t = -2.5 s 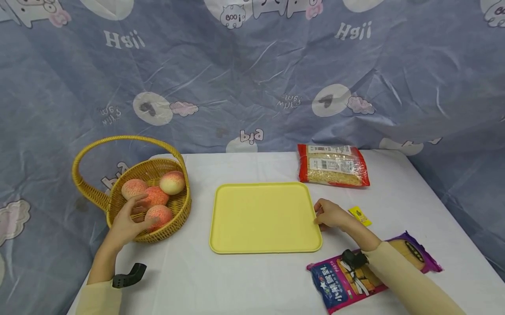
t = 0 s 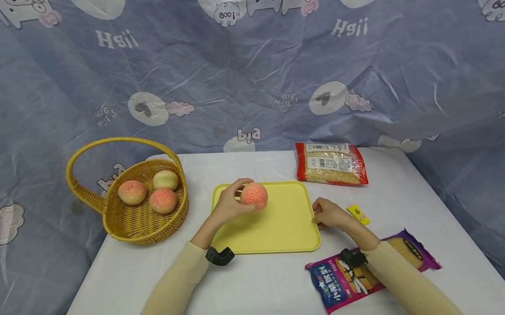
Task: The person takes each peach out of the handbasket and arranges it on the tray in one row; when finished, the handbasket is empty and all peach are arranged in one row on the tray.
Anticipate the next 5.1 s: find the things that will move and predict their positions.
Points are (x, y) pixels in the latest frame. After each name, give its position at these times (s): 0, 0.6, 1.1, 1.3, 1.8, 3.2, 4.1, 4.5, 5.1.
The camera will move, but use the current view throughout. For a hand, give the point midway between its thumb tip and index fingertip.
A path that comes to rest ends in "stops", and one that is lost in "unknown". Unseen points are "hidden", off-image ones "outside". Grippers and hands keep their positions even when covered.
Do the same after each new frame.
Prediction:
pink and yellow peach: (254, 196) (286, 201) (296, 207) (295, 206) (303, 202) stops
pink and yellow peach: (163, 200) (163, 200) (163, 200) (163, 200) (163, 200) (163, 200) (163, 199) (164, 200) (160, 190)
left hand: (261, 194) (294, 197) (304, 201) (302, 199) (304, 203) (209, 181) (167, 195) (169, 197) (165, 187)

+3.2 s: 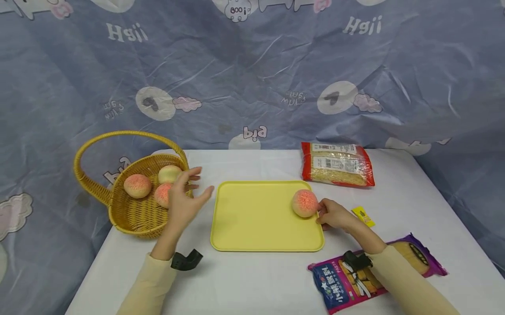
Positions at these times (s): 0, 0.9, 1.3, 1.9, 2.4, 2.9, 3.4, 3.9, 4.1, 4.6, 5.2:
pink and yellow peach: (166, 195) (167, 195) (169, 196) (165, 186) (211, 185) (259, 193) (274, 202) (279, 203) stops
left hand: (214, 179) (171, 190) (173, 193) (170, 183) (217, 183) (266, 192) (283, 200) (287, 201) (288, 201) (280, 195) (195, 177)

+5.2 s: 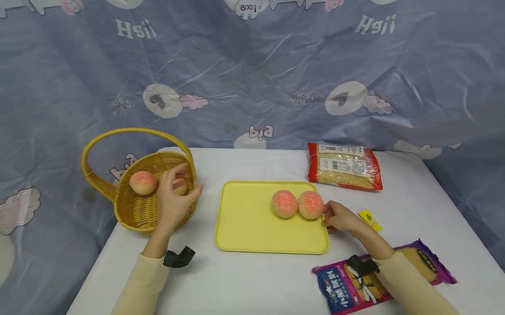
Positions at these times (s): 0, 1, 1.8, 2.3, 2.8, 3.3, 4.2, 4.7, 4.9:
pink and yellow peach: (175, 186) (174, 188) (171, 178) (219, 186) (252, 198) (257, 202) stops
left hand: (201, 175) (179, 184) (176, 174) (225, 185) (259, 197) (265, 201) (264, 200) (215, 182) (172, 165)

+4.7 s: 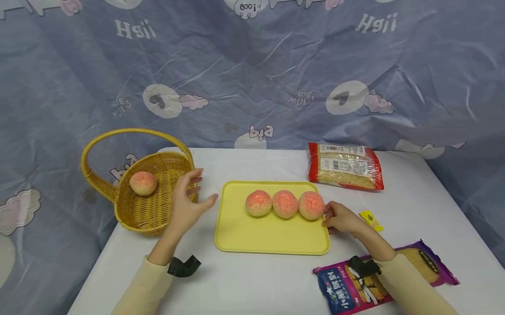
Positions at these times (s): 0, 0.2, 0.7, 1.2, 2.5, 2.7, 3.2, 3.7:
pink and yellow peach: (143, 183) (143, 183) (143, 183) (143, 183) (155, 165) (164, 171) (199, 187) (225, 200)
left hand: (214, 183) (172, 165) (143, 156) (146, 169) (160, 161) (170, 166) (206, 184) (232, 197)

